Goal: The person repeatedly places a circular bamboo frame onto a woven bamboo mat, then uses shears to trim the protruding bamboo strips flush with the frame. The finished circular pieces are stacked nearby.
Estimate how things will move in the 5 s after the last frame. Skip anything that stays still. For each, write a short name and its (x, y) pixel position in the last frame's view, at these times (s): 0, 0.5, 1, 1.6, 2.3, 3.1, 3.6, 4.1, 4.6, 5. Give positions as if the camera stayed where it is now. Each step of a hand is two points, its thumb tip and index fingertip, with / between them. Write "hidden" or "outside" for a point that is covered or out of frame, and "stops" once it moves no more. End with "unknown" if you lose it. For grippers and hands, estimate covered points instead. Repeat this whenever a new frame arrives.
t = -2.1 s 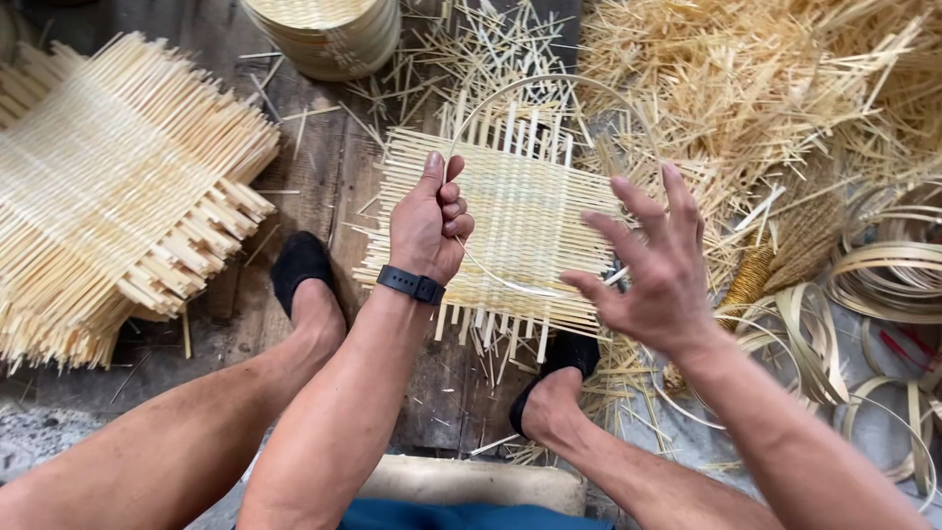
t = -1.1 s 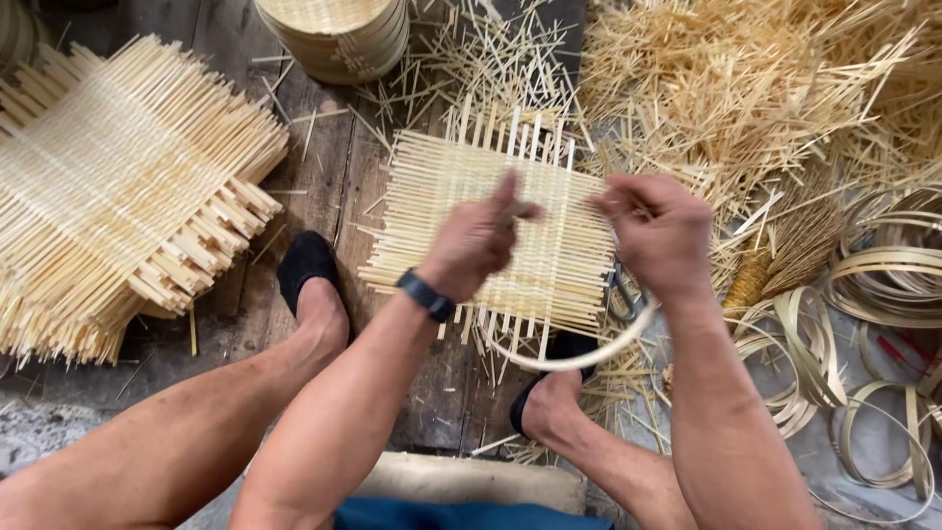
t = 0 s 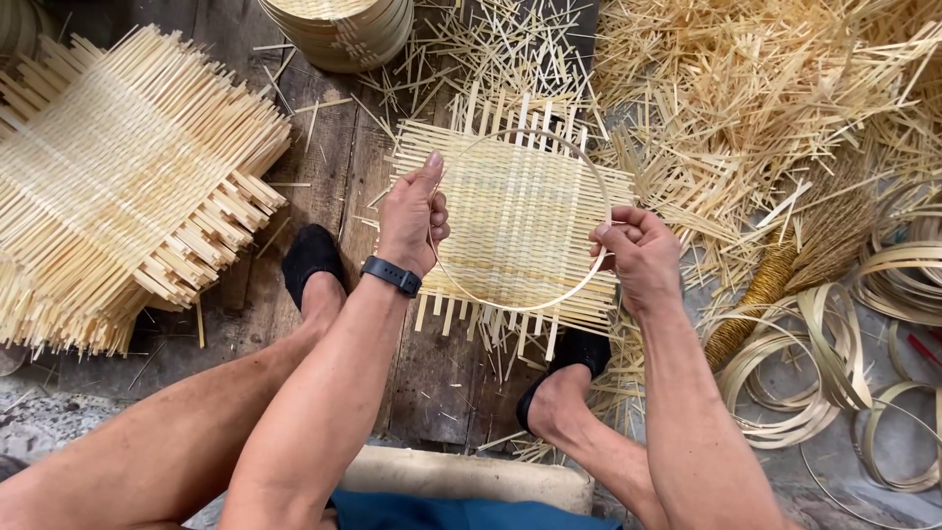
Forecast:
circular bamboo hoop: (520, 219) (505, 232) (513, 231) (510, 232) (523, 238) (497, 257) (509, 225) (501, 233) (516, 247) (516, 248)
woven bamboo mat: (511, 228) (511, 228) (511, 228) (511, 228) (521, 174) (517, 216) (565, 202) (573, 191) (584, 205) (583, 208)
round dark wooden mold: hidden hidden hidden hidden hidden hidden (515, 213) (504, 229) (520, 245) (523, 247)
gray metal shears: (651, 270) (651, 270) (651, 270) (651, 270) (651, 270) (651, 270) (651, 270) (632, 265) (636, 269) (626, 238)
left hand: (436, 158)/(447, 177) (439, 216)/(435, 202) (445, 216)/(439, 210) (443, 221)/(436, 216) (512, 171)/(516, 172) (510, 210)/(491, 192) (484, 266)/(506, 249) (527, 263)/(497, 195) (534, 285)/(519, 209) (523, 285)/(531, 208)
right hand: (597, 225)/(600, 213) (576, 236)/(583, 225) (579, 240)/(585, 234) (580, 242)/(588, 233) (462, 296)/(475, 238) (596, 172)/(582, 177) (650, 288)/(657, 279) (615, 315)/(623, 303) (599, 303)/(624, 286) (593, 272)/(621, 262)

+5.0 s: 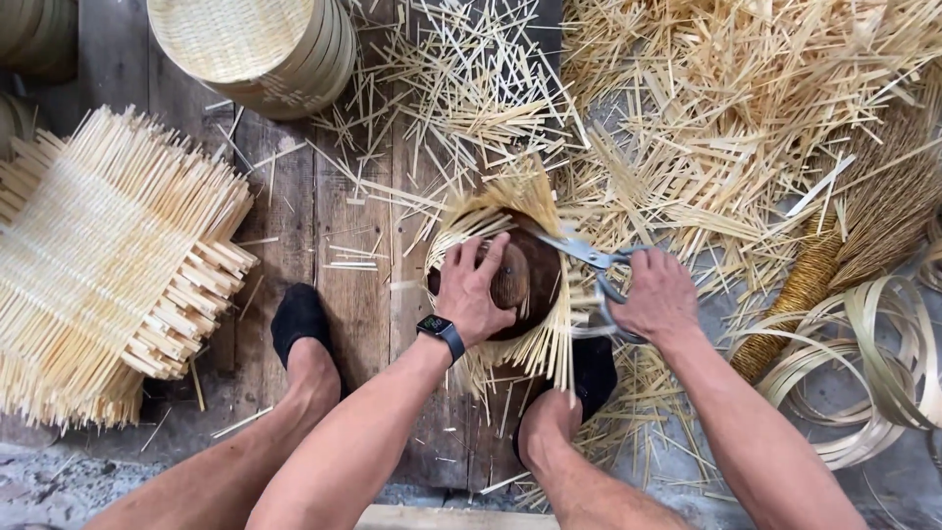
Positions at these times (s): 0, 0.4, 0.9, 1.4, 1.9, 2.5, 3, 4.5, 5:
circular bamboo hoop: (495, 277) (497, 281) (493, 282) (492, 289) (487, 292) (485, 287) (487, 298) (479, 298) (478, 303)
woven bamboo mat: (497, 280) (498, 287) (493, 289) (489, 285) (485, 286) (485, 283) (487, 292) (482, 298) (481, 302)
round dark wooden mold: (502, 275) (504, 283) (500, 288) (498, 294) (493, 292) (490, 285) (495, 297) (485, 296) (484, 301)
gray metal shears: (601, 269) (592, 263) (575, 255) (572, 258) (554, 250) (558, 248) (554, 252) (553, 260) (564, 259)
left hand: (511, 315)/(503, 232) (496, 320)/(515, 243) (490, 338)/(526, 268) (511, 322)/(489, 244) (507, 320)/(472, 245) (512, 317)/(474, 252) (495, 340)/(508, 266) (479, 345)/(514, 286) (459, 350)/(515, 310)
right hand: (598, 283)/(633, 266) (589, 275)/(629, 265) (605, 272)/(616, 262) (592, 273)/(615, 255) (603, 264)/(616, 251) (617, 260)/(618, 252) (614, 255)/(615, 251) (599, 289)/(600, 256) (625, 281)/(621, 249)

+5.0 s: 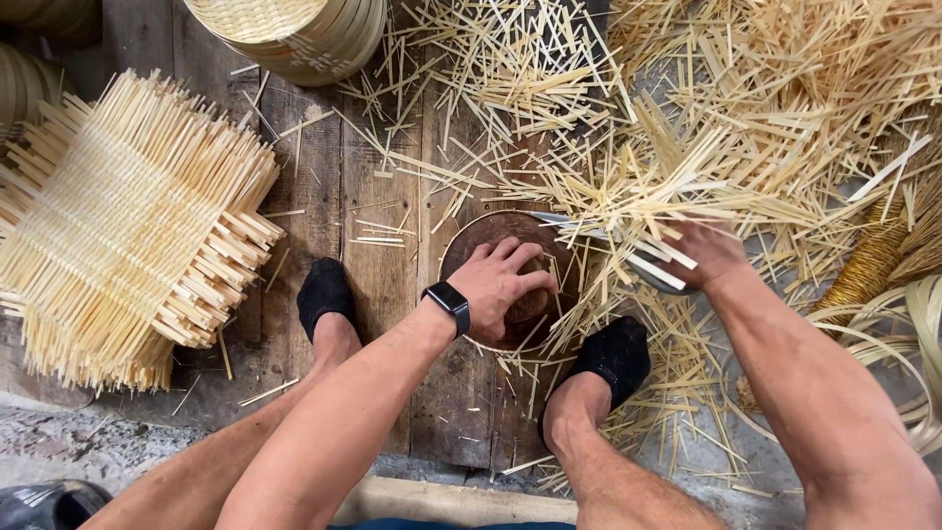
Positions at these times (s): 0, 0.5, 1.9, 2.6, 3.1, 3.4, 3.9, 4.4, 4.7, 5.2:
circular bamboo hoop: (512, 281) (516, 290) (518, 296) (522, 234) (551, 243) (485, 253) (487, 235) outside outside outside
woven bamboo mat: (515, 281) (518, 290) hidden hidden (548, 234) (485, 253) (487, 235) outside outside outside
round dark wooden mold: (515, 280) (517, 287) (523, 297) (519, 238) (556, 271) (622, 292) (644, 299) (643, 308) (648, 309) (544, 266)
gray metal shears: (606, 240) (591, 244) (675, 219) stops
left hand: (490, 328)/(550, 290) (492, 337)/(560, 304) (468, 267)/(459, 264) (474, 291)/(478, 293) (517, 275)/(509, 236) (425, 217)/(437, 244) (496, 322)/(516, 284) (258, 47)/(285, 30) (254, 51)/(281, 35) (491, 239)/(489, 249)
right hand: (660, 266)/(658, 233) (619, 267)/(622, 246) (585, 298)/(598, 289) (566, 293)/(566, 300) (537, 309)/(582, 254) (659, 333)/(635, 280) (683, 332)/(659, 289) (685, 337)/(663, 292) (684, 334)/(678, 289) (617, 288)/(580, 243)

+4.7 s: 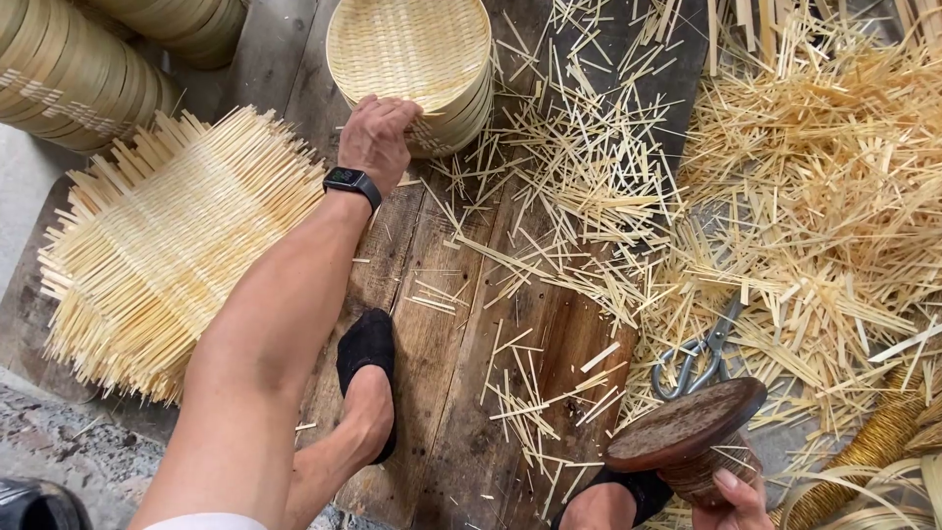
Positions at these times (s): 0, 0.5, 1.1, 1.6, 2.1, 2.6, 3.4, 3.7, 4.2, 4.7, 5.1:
circular bamboo hoop: (409, 47) (439, 55) stops
woven bamboo mat: (409, 47) (439, 55) stops
round dark wooden mold: (690, 434) (610, 371) (553, 338) (553, 338) hidden hidden hidden hidden hidden hidden hidden
woven bamboo mat: (180, 236) (180, 236) (177, 236) (113, 175) (586, 340) (599, 324) (598, 337) stops
circular bamboo hoop: hidden hidden hidden hidden hidden hidden outside outside outside (886, 479) outside
left hand: (393, 116)/(419, 110) (553, 328)/(541, 333) (280, 285)/(300, 267) (162, 182)/(163, 195) (592, 457)/(599, 405) (544, 392)/(602, 356) (546, 412)/(601, 357) (546, 410)/(599, 358) (547, 407)/(601, 354) (761, 348)/(761, 325) (709, 411)/(690, 438)
right hand: (723, 468)/(716, 419) (678, 411)/(644, 356) (628, 392)/(611, 391) (642, 375)/(625, 369) (658, 389)/(650, 364) (681, 391)/(678, 371) outside (932, 508)/(935, 521) outside outside (758, 454)/(772, 437)

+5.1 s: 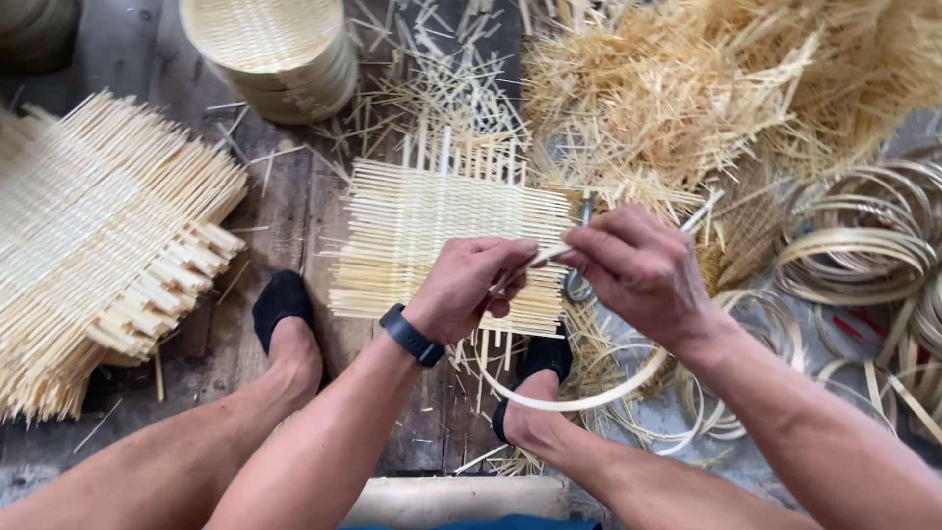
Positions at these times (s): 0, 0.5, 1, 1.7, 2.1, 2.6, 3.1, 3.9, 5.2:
woven bamboo mat: (449, 246) (449, 246) (449, 246) (449, 246) (449, 246) (449, 246) (449, 246) (466, 231) (463, 193)
circular bamboo hoop: (574, 327) (551, 333) (501, 270) (475, 250) (460, 247) (454, 256) (458, 258) (472, 247) (462, 203)
left hand: (529, 234)/(525, 265) (487, 209)/(506, 274) (452, 185)/(454, 213) (417, 178)/(417, 203) (398, 248)/(384, 213) (385, 245)/(380, 235) (395, 253)/(387, 248) (460, 203)/(460, 180) (473, 196)/(455, 166)
right hand: (566, 254)/(569, 235) (530, 244)/(537, 236) (588, 218)/(563, 233) (558, 234)/(550, 219) (523, 247)/(531, 234) (515, 253)/(519, 245) (519, 252)/(526, 244) (430, 305)/(438, 264) (644, 232)/(645, 234)

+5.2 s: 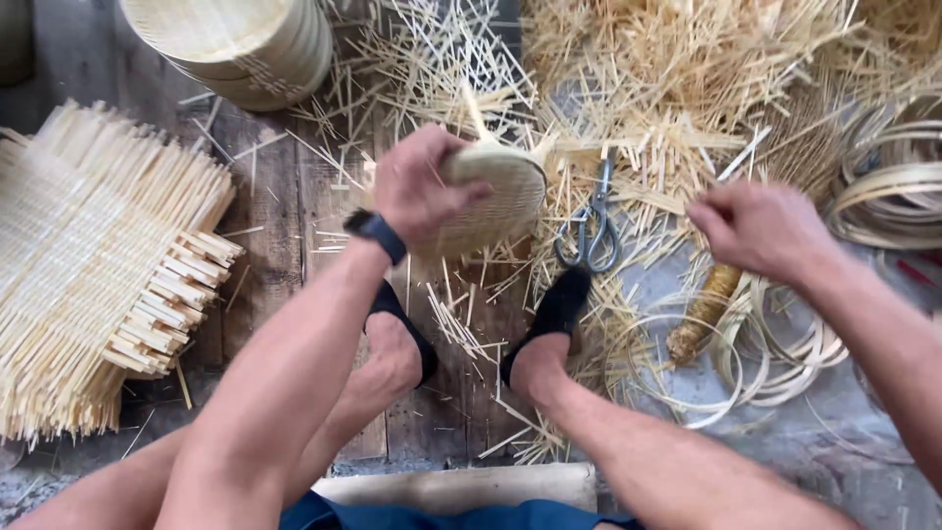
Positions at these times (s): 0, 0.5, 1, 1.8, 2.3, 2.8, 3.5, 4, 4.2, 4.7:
round dark wooden mold: hidden (478, 237) (492, 247) (498, 259) (502, 249) (510, 255) (508, 267) (499, 256) (488, 251) (487, 259)
gray metal shears: (593, 221) (616, 224) (645, 278) (568, 260) (588, 272) (579, 240) (580, 238) (571, 225) (579, 233) (557, 225)
woven bamboo mat: (471, 199) (488, 230) (497, 245) (494, 261) (502, 253) (510, 257) (506, 268) (497, 246) stops
circular bamboo hoop: (474, 202) (477, 242) (488, 249) (490, 262) (498, 251) (504, 256) (503, 266) (492, 257) (486, 251) (487, 259)
left hand: (488, 190)/(466, 156) (470, 266)/(439, 234) (503, 288)/(497, 214) (484, 300)/(510, 222) (524, 277)/(510, 211) (516, 286)/(519, 216) (494, 303)/(535, 245) (525, 276)/(478, 222) (520, 277)/(486, 220) (506, 299)/(514, 235)
right hand: (694, 213)/(695, 213) (592, 263)/(626, 246) (608, 320)/(617, 321) (547, 285)/(560, 305) (586, 303)/(618, 288) (593, 258)/(617, 252) (588, 257)/(612, 243) (582, 249)/(605, 235) (593, 250)/(612, 238) (596, 243)/(601, 236)

